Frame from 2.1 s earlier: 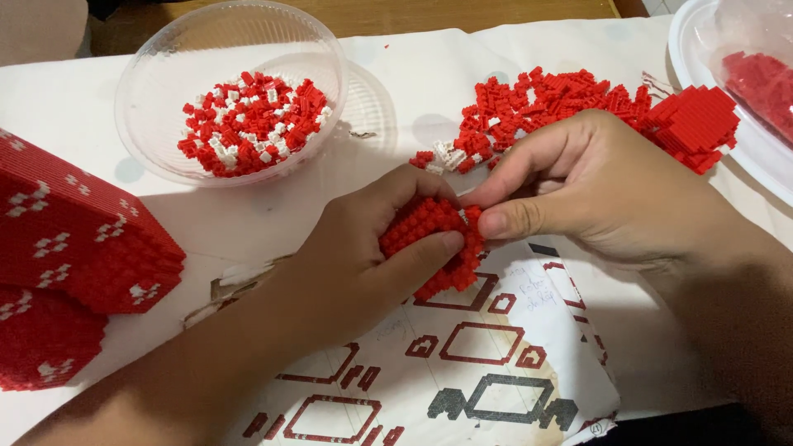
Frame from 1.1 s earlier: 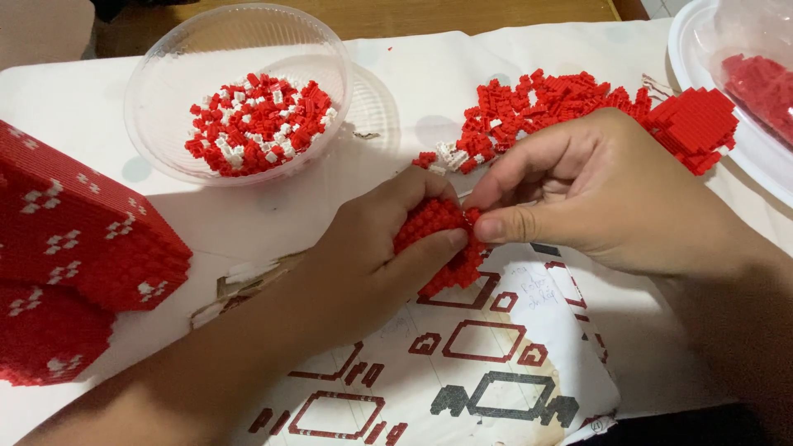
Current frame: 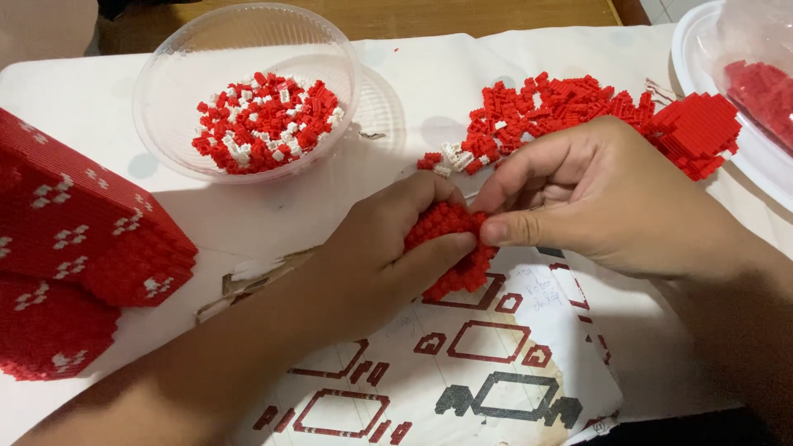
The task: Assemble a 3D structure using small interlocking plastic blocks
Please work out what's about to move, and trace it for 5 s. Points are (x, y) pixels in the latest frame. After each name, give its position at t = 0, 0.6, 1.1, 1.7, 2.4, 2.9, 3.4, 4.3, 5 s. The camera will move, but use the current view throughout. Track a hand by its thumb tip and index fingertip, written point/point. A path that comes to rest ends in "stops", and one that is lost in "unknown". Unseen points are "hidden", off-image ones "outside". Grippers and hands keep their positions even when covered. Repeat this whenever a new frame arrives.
hollow red block assembly: (451, 249) (452, 248) (451, 247) (451, 249) (412, 147) (449, 166) (450, 161) (456, 176) (419, 203)
left hand: (464, 235)/(468, 220) (465, 232)/(467, 223) (462, 233)/(464, 220) (463, 234)/(462, 221) (367, 136)/(389, 105) (396, 158)/(426, 123) (384, 212)/(373, 232) (383, 247)/(383, 241) (465, 260)/(417, 164)
right hand: (485, 238)/(476, 213) (496, 231)/(495, 224) (488, 231)/(489, 225) (489, 229)/(490, 224) (488, 229)/(468, 121) (480, 228)/(483, 117) (483, 202)/(472, 122) (487, 220)/(467, 136) (604, 40)/(606, 49)

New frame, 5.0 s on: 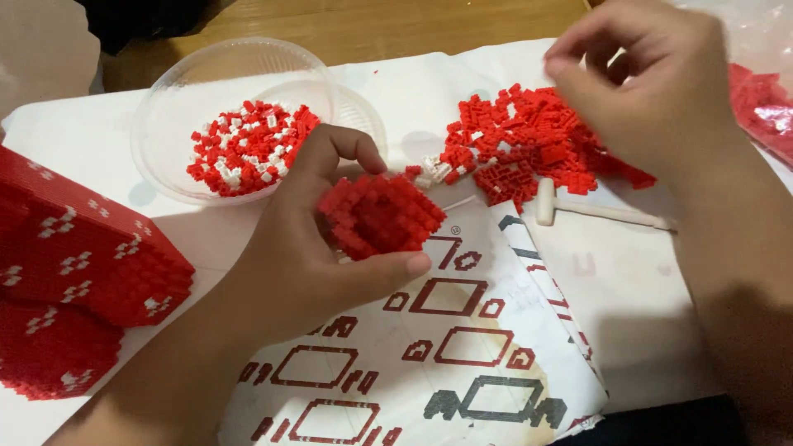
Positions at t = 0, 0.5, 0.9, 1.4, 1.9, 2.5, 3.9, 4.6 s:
hollow red block assembly: (382, 217) (354, 174) (415, 251) (474, 215) (485, 207) (480, 191) (381, 187) (378, 189)
left hand: (425, 266)/(379, 182) (301, 150)/(371, 127) (404, 225)/(407, 197) (406, 369)/(355, 315) unknown
right hand: (554, 57)/(556, 65) (542, 112)/(537, 111) (507, 265)/(443, 147) (489, 280)/(464, 190) (502, 267)/(470, 172) (495, 255)/(471, 149) (549, 92)/(535, 87) (585, 134)/(594, 146)

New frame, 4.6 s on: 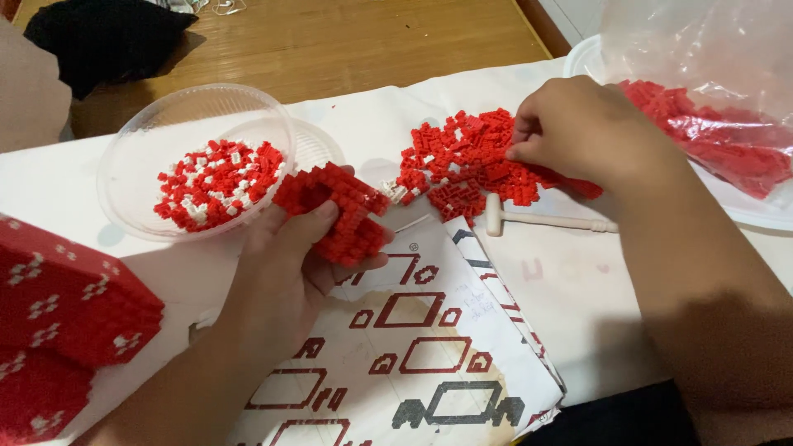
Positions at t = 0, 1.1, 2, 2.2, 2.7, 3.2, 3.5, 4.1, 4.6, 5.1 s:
hollow red block assembly: (335, 213) (276, 183) (330, 199) (324, 195) (340, 212) (355, 225) stops
small red brick: hidden (419, 187) (429, 221) (426, 216) (430, 236) (406, 256) (409, 257) (407, 258) (399, 254) (396, 256)
left hand: (332, 205)/(349, 194) (193, 167)/(283, 135) (303, 201)/(313, 137) (302, 216)/(322, 142) (353, 268)/(343, 167) (370, 279)/(356, 180) (368, 277)/(354, 180) (372, 279)/(352, 179) (379, 270)/(350, 179) (383, 269)/(350, 184)
right hand: (521, 150)/(530, 161) (418, 188)/(414, 169) (438, 226)/(438, 203) (435, 221)/(434, 198) (431, 238)/(437, 225) (421, 270)/(410, 250) (427, 269)/(414, 245) (421, 270)/(411, 250) (419, 248)/(404, 249) (415, 252)/(403, 257)

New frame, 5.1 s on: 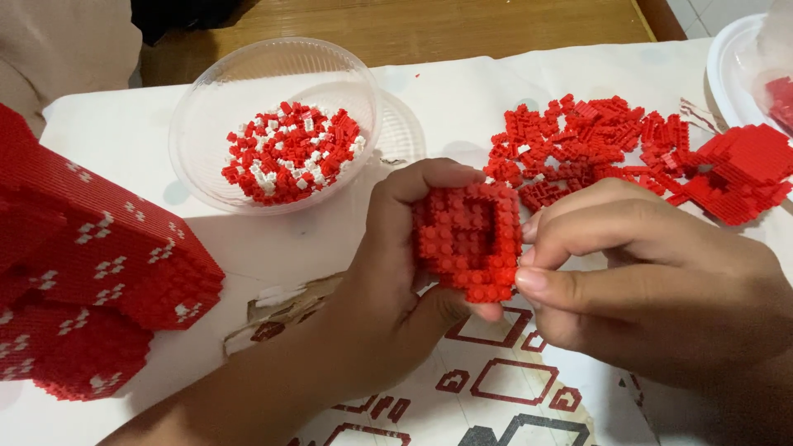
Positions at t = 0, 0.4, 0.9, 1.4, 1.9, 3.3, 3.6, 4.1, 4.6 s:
hollow red block assembly: (468, 240) (471, 245) (468, 241) (480, 238) (488, 210) (457, 187) (445, 176) (433, 159) (385, 156)
left hand: (500, 296)/(467, 182) (501, 297)/(471, 186) (499, 293)/(470, 183) (490, 308)/(489, 180) (443, 217)/(468, 156) (428, 196)/(444, 180) (412, 177)/(429, 169) (394, 168)/(409, 159) (314, 146)/(404, 131)
right hand: (531, 274)/(522, 283) (521, 276)/(537, 301) (516, 284)/(524, 295) (562, 274)/(544, 237) (503, 289)/(521, 151) (558, 159)/(566, 117) (491, 224)/(479, 206) (533, 144)/(526, 131) (563, 139)/(537, 128)

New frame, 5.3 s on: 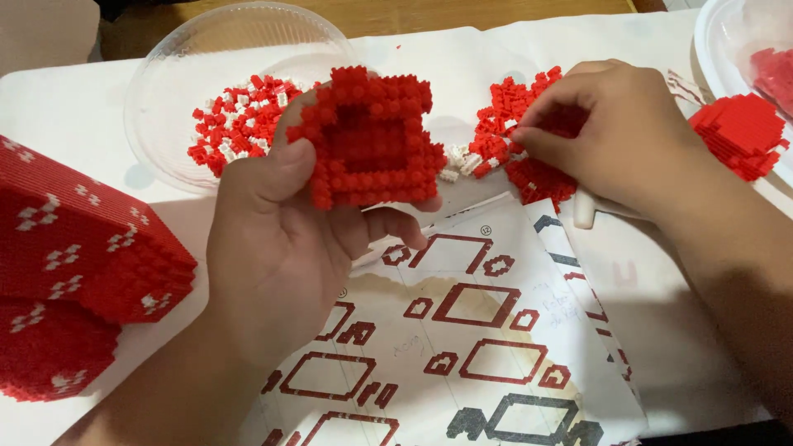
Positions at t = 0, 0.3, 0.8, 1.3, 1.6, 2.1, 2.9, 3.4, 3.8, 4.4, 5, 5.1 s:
hollow red block assembly: (367, 139) (357, 135) (352, 139) (349, 143) (362, 145) (387, 157) (472, 205) (490, 190) (455, 136) (446, 132) (461, 173) (465, 174)
small red brick: hidden hidden (537, 108) (567, 77) (584, 85) (552, 149) (492, 246) (500, 252) (539, 225) (518, 222) (494, 232) (488, 237)
left hand: (308, 150)/(372, 100) (282, 125)/(361, 89) (270, 118)/(354, 84) (262, 112)/(356, 93) (295, 123)/(363, 90) (331, 130)/(396, 128) (420, 183)/(479, 194) (442, 215)/(477, 157) (401, 182)/(427, 110) (399, 175)/(424, 108) (428, 194)/(443, 158) (432, 197)/(446, 160)
right hand: (520, 136)/(523, 133) (516, 137)/(520, 140) (550, 100)/(550, 100) (571, 79)/(569, 58) (581, 113)/(587, 56) (543, 171)/(568, 117) (483, 254)/(493, 219) (490, 264)/(507, 222) (527, 242)/(554, 193) (511, 236)/(534, 192) (497, 250)/(488, 204) (496, 249)/(477, 211)

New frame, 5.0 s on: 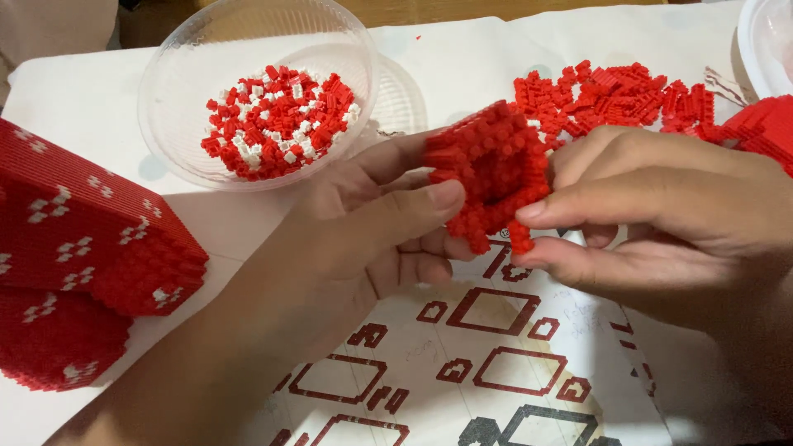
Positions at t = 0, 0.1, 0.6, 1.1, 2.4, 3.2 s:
hollow red block assembly: (488, 173) (492, 175) (495, 185) (497, 187) (493, 188) (512, 203)
small red brick: (520, 238) (514, 242) (506, 247) (509, 249) (500, 249) hidden
left hand: (453, 196)/(467, 157) (457, 200)/(471, 159) (462, 210)/(480, 163) (464, 216)/(480, 164) (472, 213)/(477, 158) (472, 203)/(501, 221)
right hand: (522, 256)/(517, 208) (521, 255)/(504, 215) (503, 252)/(509, 221) (510, 257)/(511, 222) (507, 252)/(509, 230) (515, 285)/(539, 210)

